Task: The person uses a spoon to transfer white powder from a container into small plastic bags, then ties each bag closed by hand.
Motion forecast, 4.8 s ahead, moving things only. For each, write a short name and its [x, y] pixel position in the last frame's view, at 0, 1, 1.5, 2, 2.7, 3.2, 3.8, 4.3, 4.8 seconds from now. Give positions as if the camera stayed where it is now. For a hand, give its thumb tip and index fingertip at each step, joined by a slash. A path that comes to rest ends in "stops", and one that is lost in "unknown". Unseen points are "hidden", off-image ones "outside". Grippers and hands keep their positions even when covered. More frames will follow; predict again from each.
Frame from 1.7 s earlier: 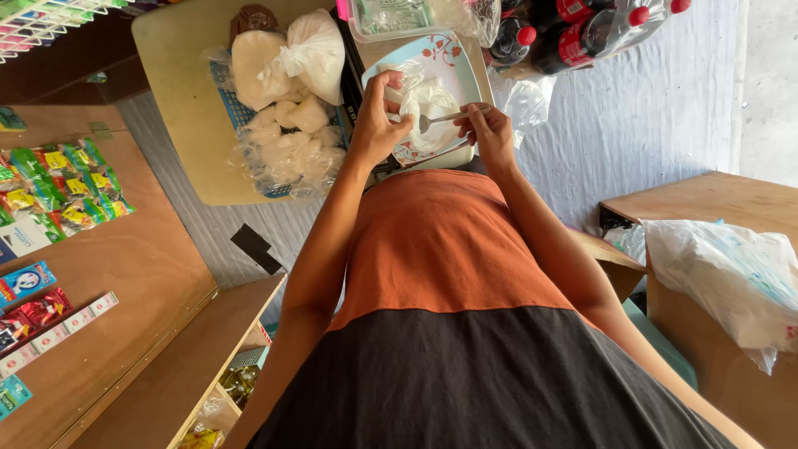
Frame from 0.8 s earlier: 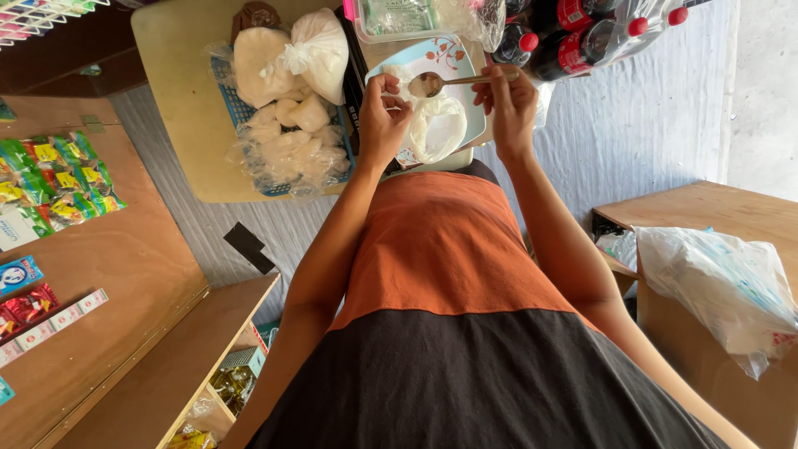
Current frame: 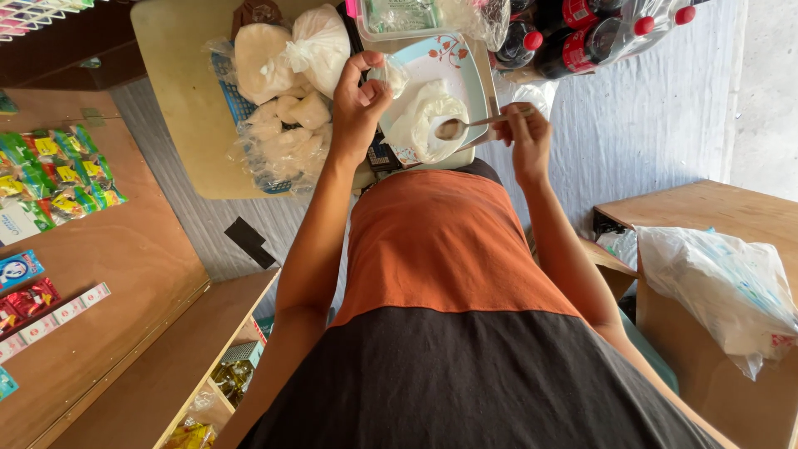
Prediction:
metal spoon: [474, 123] hidden hidden hidden hidden [456, 112] stops
small clear bag of white powder: [389, 79] [400, 73] [413, 68] [410, 74] [344, 57] [314, 111] [301, 142] [311, 156] [310, 144]
left hand: [392, 91]/[380, 59] [346, 62]/[346, 4] [323, 39]/outside [317, 42]/outside [327, 61]/[331, 26] [293, 110]/[299, 75] [314, 146]/[308, 134] [309, 147]/[310, 145] [310, 142]/[309, 133]
right hand: [515, 107]/[503, 112] [435, 62]/[404, 34] [417, 73]/[422, 47] [432, 64]/[425, 56] [402, 85]/[412, 39] [325, 129]/[330, 118] [294, 141]/[300, 129] [336, 143]/[331, 133] [389, 138]/[385, 130]

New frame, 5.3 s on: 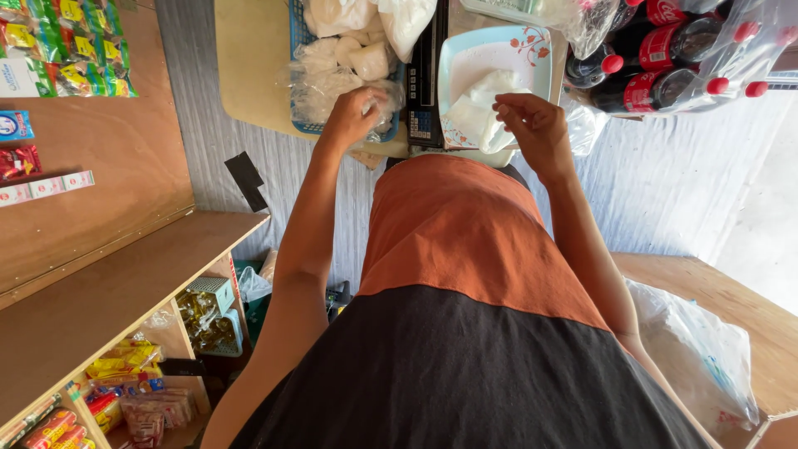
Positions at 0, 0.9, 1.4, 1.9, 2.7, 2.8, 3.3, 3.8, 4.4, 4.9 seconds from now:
metal spoon: [537, 120] [535, 123] [552, 102] [564, 101] [541, 72] [537, 70] [555, 70] [578, 61] [576, 93] [543, 82]
small clear bag of white powder: [380, 104] [410, 110] stops
nearly empty white plastic bag: [481, 112] [500, 118] [513, 104] [517, 90] [501, 88] [501, 92] [505, 81] [507, 79] [523, 70] [532, 66]
light blue floral plate: [495, 89] [495, 89] [503, 93] [516, 94] stops
left hand: [378, 106]/[384, 95] [470, 137]/[472, 100] [470, 106]/[474, 93] [474, 82]/[481, 68] [469, 83]/[456, 90] [475, 72]/[469, 69] [487, 87]/[460, 61] [481, 77]/[465, 58] [487, 71]/[476, 65] [490, 56]/[474, 45]
right hand: [501, 111]/[496, 102] [540, 131]/[551, 126] [570, 118]/[578, 117] [572, 112]/[579, 110] [516, 97]/[532, 65] [521, 86]/[530, 80] [532, 84]/[546, 88] [528, 90]/[550, 77] [594, 87]/[576, 80] [543, 88]/[549, 83]

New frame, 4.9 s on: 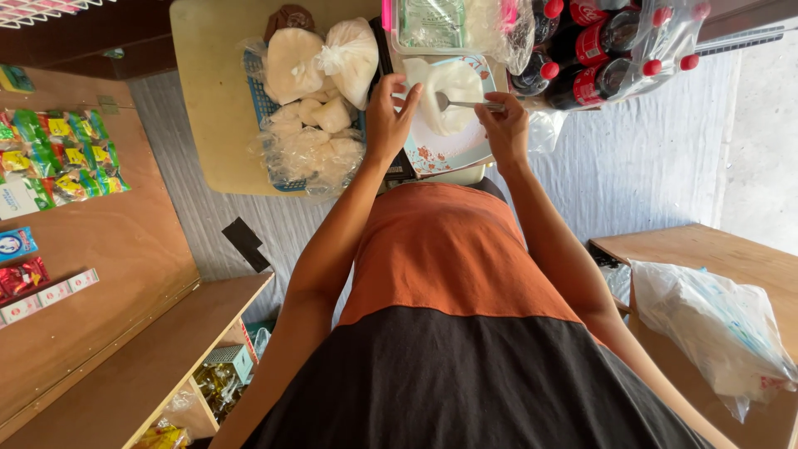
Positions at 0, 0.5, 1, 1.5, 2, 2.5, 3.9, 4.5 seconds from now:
metal spoon: [466, 104] [480, 115] stops
large white bag of powder: [350, 59] [355, 55] [350, 58] [346, 65] [391, 108] [443, 150] stops
left hand: [420, 87]/[405, 81] [345, 50]/[323, 37] [326, 41]/[329, 40] [329, 45]/[335, 47] [351, 76]/[367, 85] [444, 121]/[445, 132] [440, 135]/[437, 123] [438, 129]/[438, 126]
right hand: [478, 103]/[484, 97] [498, 111]/[509, 95] [448, 107]/[445, 100] [431, 109]/[426, 102] [474, 92]/[470, 75] [436, 183]/[453, 116] [442, 138]/[450, 126] [448, 138]/[456, 131]

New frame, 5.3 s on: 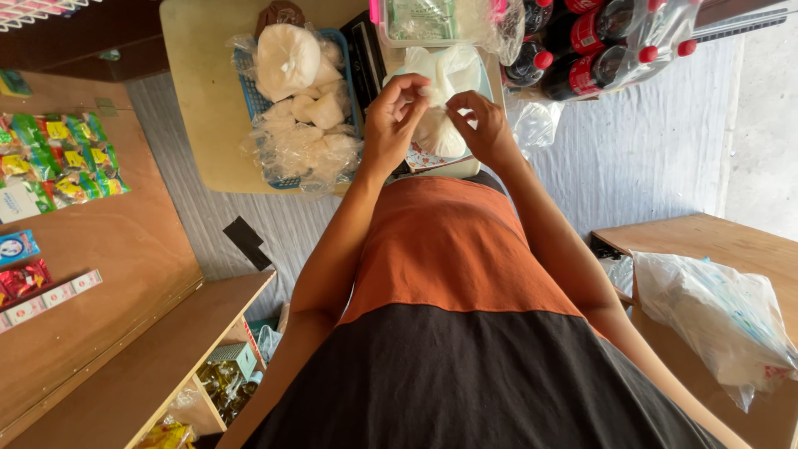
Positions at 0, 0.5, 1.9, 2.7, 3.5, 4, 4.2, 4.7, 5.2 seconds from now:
large white bag of powder: [440, 130] [444, 130] [458, 125] [460, 123] [459, 119] [451, 126] stops
left hand: [427, 98]/[427, 85] [436, 90]/[437, 97] [478, 121]/[459, 99] [450, 141]/[444, 130] [470, 159]/[455, 137] [419, 114]/[428, 107] [445, 132]/[448, 134] [437, 118]/[433, 115] [410, 94]/[420, 102]
right hand: [446, 116]/[451, 105] [456, 112]/[459, 103] [483, 101]/[471, 91] [507, 92]/[504, 85] [506, 112]/[498, 103] [479, 119]/[469, 132] [511, 95]/[489, 98] [499, 93]/[482, 98] [480, 95]/[470, 113]

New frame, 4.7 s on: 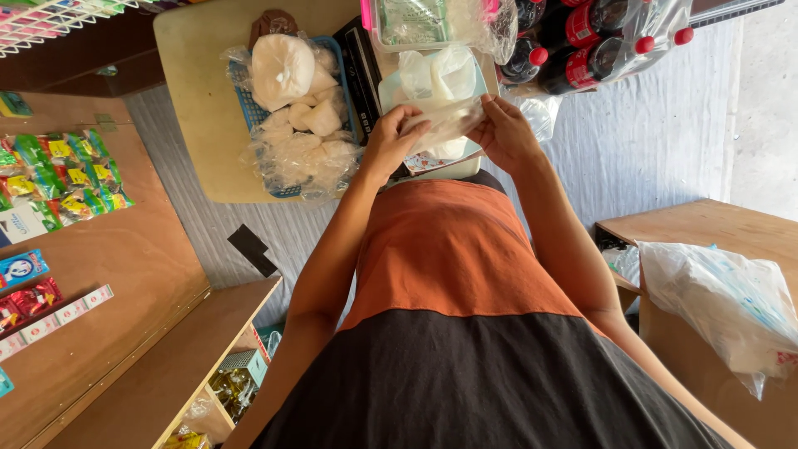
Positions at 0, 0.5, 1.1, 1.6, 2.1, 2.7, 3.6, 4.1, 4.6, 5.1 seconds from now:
empty clear plastic bag: hidden hidden hidden hidden hidden hidden [420, 74] [422, 82] [444, 81] [518, 119]
spare clear plastic bags: hidden hidden hidden hidden hidden outside [393, 55] [375, 82] [370, 82] [420, 19]
left hand: [428, 123]/[424, 119] [399, 100]/[410, 108] [403, 103]/[405, 112] [404, 56]/[396, 47] unknown
right hand: [488, 94]/[472, 100] [469, 97]/[460, 115] [453, 102]/[443, 103] [461, 102]/[471, 81] [465, 88]/[471, 72] [466, 80]/[467, 69] [464, 40]/[432, 41] [473, 86]/[465, 75] [498, 67]/[487, 61] [536, 63]/[524, 74]

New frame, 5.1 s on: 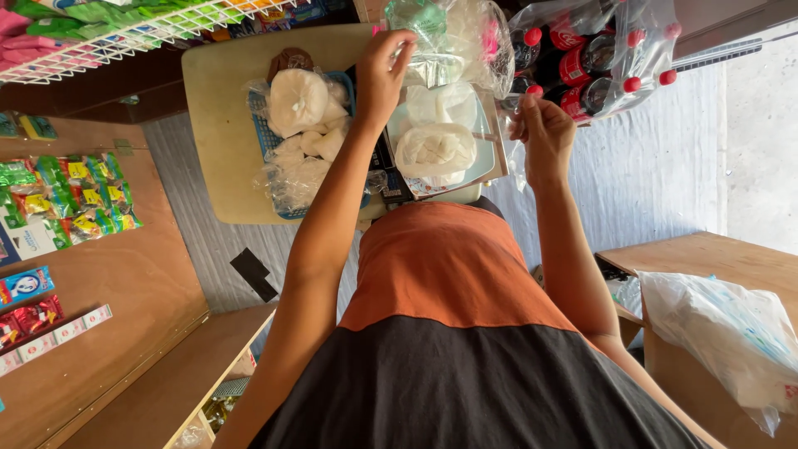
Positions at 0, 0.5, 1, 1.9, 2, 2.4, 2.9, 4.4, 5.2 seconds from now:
empty clear plastic bag: [515, 147] [508, 143] [476, 131] [466, 132] [471, 130] [467, 131] [463, 133] [452, 132] [440, 132]
spare clear plastic bags: [426, 56] [427, 37] [427, 49] stops
left hand: [414, 46]/[412, 38] [421, 57]/[407, 42] [477, 130]/[476, 104] [451, 109]/[455, 106] [461, 121]/[464, 112] [458, 116]/[460, 119] [456, 120]/[462, 118] [451, 129]/[442, 125] [436, 131]/[439, 99]
right hand: [532, 98]/[520, 107] [512, 115]/[506, 110] [481, 119]/[479, 120] [479, 118]/[474, 116] [479, 119]/[478, 122] [481, 116]/[472, 121] [472, 126]/[472, 124] [471, 117]/[469, 119] [443, 133]/[452, 123]

